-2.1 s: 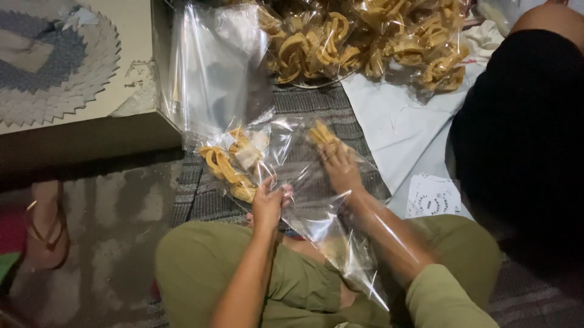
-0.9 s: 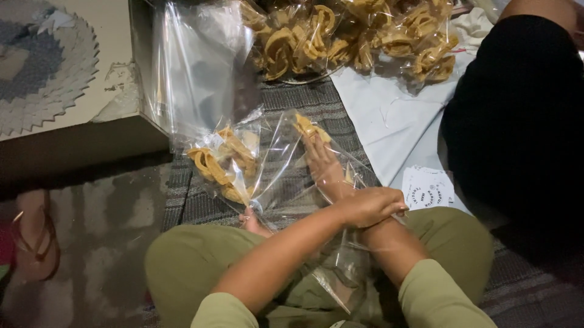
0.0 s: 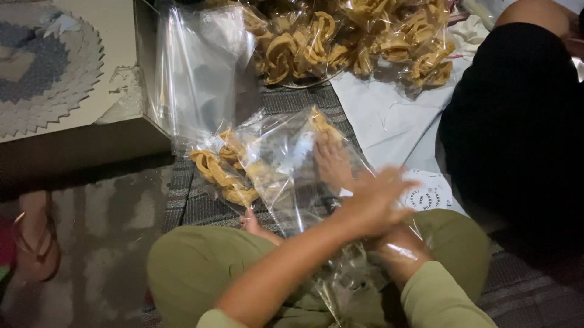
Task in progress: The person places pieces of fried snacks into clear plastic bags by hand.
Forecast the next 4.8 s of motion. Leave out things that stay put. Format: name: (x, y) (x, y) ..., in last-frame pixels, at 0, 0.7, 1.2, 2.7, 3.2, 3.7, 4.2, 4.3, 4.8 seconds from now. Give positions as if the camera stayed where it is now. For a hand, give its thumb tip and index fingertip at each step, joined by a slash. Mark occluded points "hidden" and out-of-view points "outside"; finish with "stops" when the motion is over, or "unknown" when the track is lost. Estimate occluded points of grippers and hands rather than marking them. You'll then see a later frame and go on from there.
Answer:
large clear plastic bag: (315, 187) (326, 188) (325, 185) (310, 189) (310, 189) (310, 189) (310, 189) (310, 189) (327, 197)
small packet of fried snacks: (324, 127) (335, 126) (336, 134) stops
small packet of fried snacks: (239, 194) (239, 194) (239, 194) (322, 245) (325, 232) (329, 214) (338, 211) (366, 204) (461, 214)
left hand: (404, 210)/(406, 188) (291, 197)/(294, 203) (269, 187)/(275, 180) (287, 272)/(259, 203) (304, 237)/(285, 199) (285, 219)/(279, 195) (294, 222)/(288, 197) (322, 245)/(306, 199) (329, 264)/(344, 252)
right hand: (329, 172)/(321, 158) (337, 156)/(330, 141) (354, 226)/(348, 213) (352, 229)/(337, 213) (350, 229)/(344, 212) (358, 222)/(356, 205) (355, 248)/(377, 192) (387, 231)/(405, 193) (499, 238)/(491, 222)

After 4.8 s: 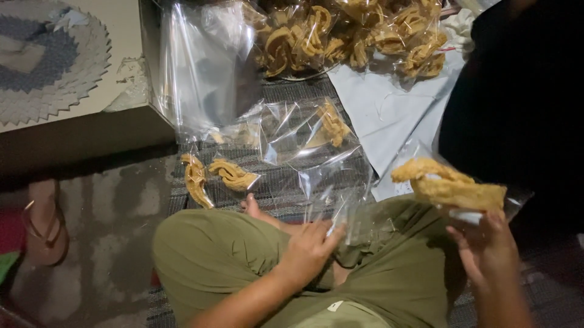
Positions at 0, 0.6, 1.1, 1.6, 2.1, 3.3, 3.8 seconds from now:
large clear plastic bag: (324, 173) (323, 158) (319, 163) (322, 164) (323, 162) (329, 173) (325, 172)
small packet of fried snacks: (449, 187) (400, 228) (388, 216) (338, 188) (319, 194) (310, 132) (313, 132)
left hand: (327, 241)/(341, 228) (350, 184)/(349, 181) (374, 200)/(367, 181) (390, 212)/(389, 193) (390, 198)/(385, 183) (283, 176)/(267, 166) (294, 174)/(298, 177)
right hand: (485, 209)/(479, 196) (410, 263)/(422, 240) (388, 250)/(405, 244) (368, 221)/(366, 209) (343, 246)/(343, 232) (302, 150)/(316, 127) (314, 160)/(315, 142)

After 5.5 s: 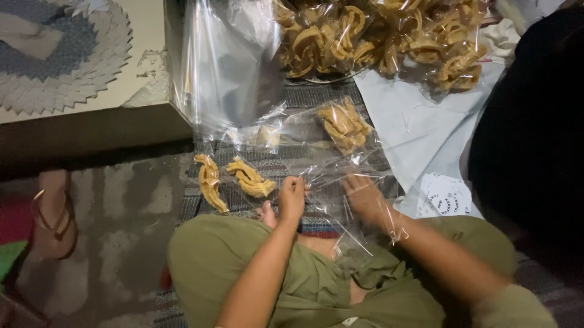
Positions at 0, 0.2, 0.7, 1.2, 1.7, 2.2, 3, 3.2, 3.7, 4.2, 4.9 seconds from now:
large clear plastic bag: (342, 178) (343, 190) (353, 194) stops
small packet of curved fried snacks: (251, 178) (251, 178) (246, 175) (257, 167) (338, 236) (345, 246) (391, 220) (384, 217) (378, 254) (412, 278) (414, 280)
slim packet of fried snacks: (210, 182) (210, 182) (210, 182) (210, 182) (210, 182) (210, 182) (242, 198) (240, 192) stops
left hand: (300, 180)/(304, 185) (296, 180)/(301, 179) (260, 200)/(267, 178) (268, 170)/(238, 144) (335, 225)/(309, 191) (342, 224)/(316, 192) (263, 168)/(262, 160) (310, 189)/(306, 180) (373, 281)/(362, 245) (400, 311)/(392, 269) (350, 268)/(367, 257)
right hand: (349, 197)/(343, 182) (382, 227)/(375, 213) (429, 264)/(417, 249) (423, 271)/(414, 258) (358, 263)/(359, 229) (368, 265)/(359, 245) (408, 245)/(402, 229) (398, 242)/(391, 228) (415, 264)/(404, 223) (417, 275)/(404, 240) (419, 263)/(399, 240)

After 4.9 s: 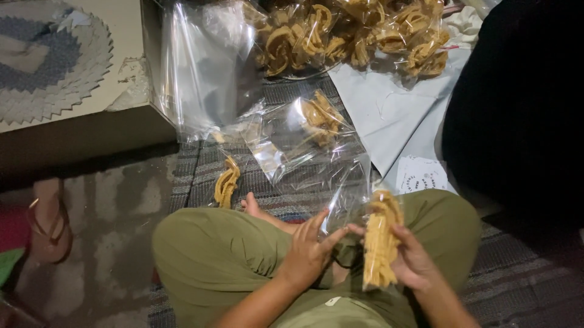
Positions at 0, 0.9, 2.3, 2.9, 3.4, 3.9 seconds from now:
large clear plastic bag: (318, 166) (313, 157) (312, 158) (312, 144) (308, 152) (317, 163)
small packet of curved fried snacks: (381, 240) (334, 243) (321, 172) (314, 138) (298, 129) (295, 129)
left hand: (331, 243)/(342, 228) (315, 190)/(325, 180) (322, 206)/(334, 196) (325, 212)/(341, 198) (335, 233)/(354, 223) (296, 179)/(292, 186)
right hand: (389, 227)/(373, 211) (345, 227)/(323, 221) (323, 183)/(327, 162) (311, 138)/(304, 145) (299, 131)/(301, 142) (308, 148)/(306, 139)

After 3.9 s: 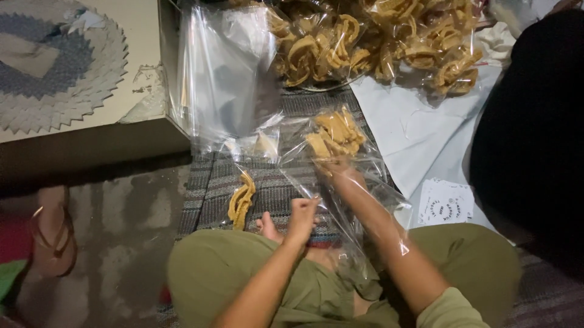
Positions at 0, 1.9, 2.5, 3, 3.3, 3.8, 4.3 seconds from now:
large clear plastic bag: (342, 187) (342, 181) (350, 185) (354, 189) stops
small packet of curved fried snacks: (319, 148) (322, 130) (323, 138) stops
slim packet of fried snacks: (241, 200) (241, 200) (241, 200) (248, 187) (245, 181) (347, 240) (368, 261)
left hand: (316, 198)/(310, 204) (316, 205)/(323, 213) (294, 188)/(288, 181) (255, 198)/(234, 188) (245, 185)/(237, 189) (347, 247)/(327, 219) (369, 285)/(357, 253)
right hand: (331, 167)/(328, 157) (323, 158)/(311, 145) (361, 218)/(355, 203) (409, 252)/(394, 242) (409, 245)/(396, 237) (404, 261)/(399, 228) (380, 254)/(376, 228)

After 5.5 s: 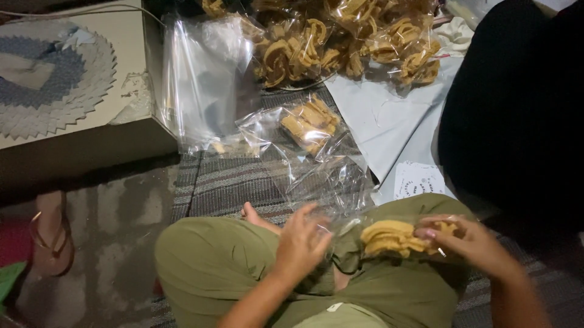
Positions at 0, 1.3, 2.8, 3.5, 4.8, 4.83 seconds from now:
large clear plastic bag: (318, 164) (321, 165) (308, 154) (317, 170) stops
slim packet of fried snacks: (406, 238) (393, 229) (297, 155) (286, 142) stops
left hand: (333, 234)/(333, 221) (315, 207)/(334, 187) (345, 212)/(356, 203) (283, 168)/(281, 176) (283, 154)/(282, 162) (283, 154)/(282, 162)
right hand: (427, 236)/(421, 229) (413, 245)/(408, 222) (318, 168)/(322, 155) (295, 168)/(293, 157) (332, 151)/(343, 144) (330, 147)/(340, 140)

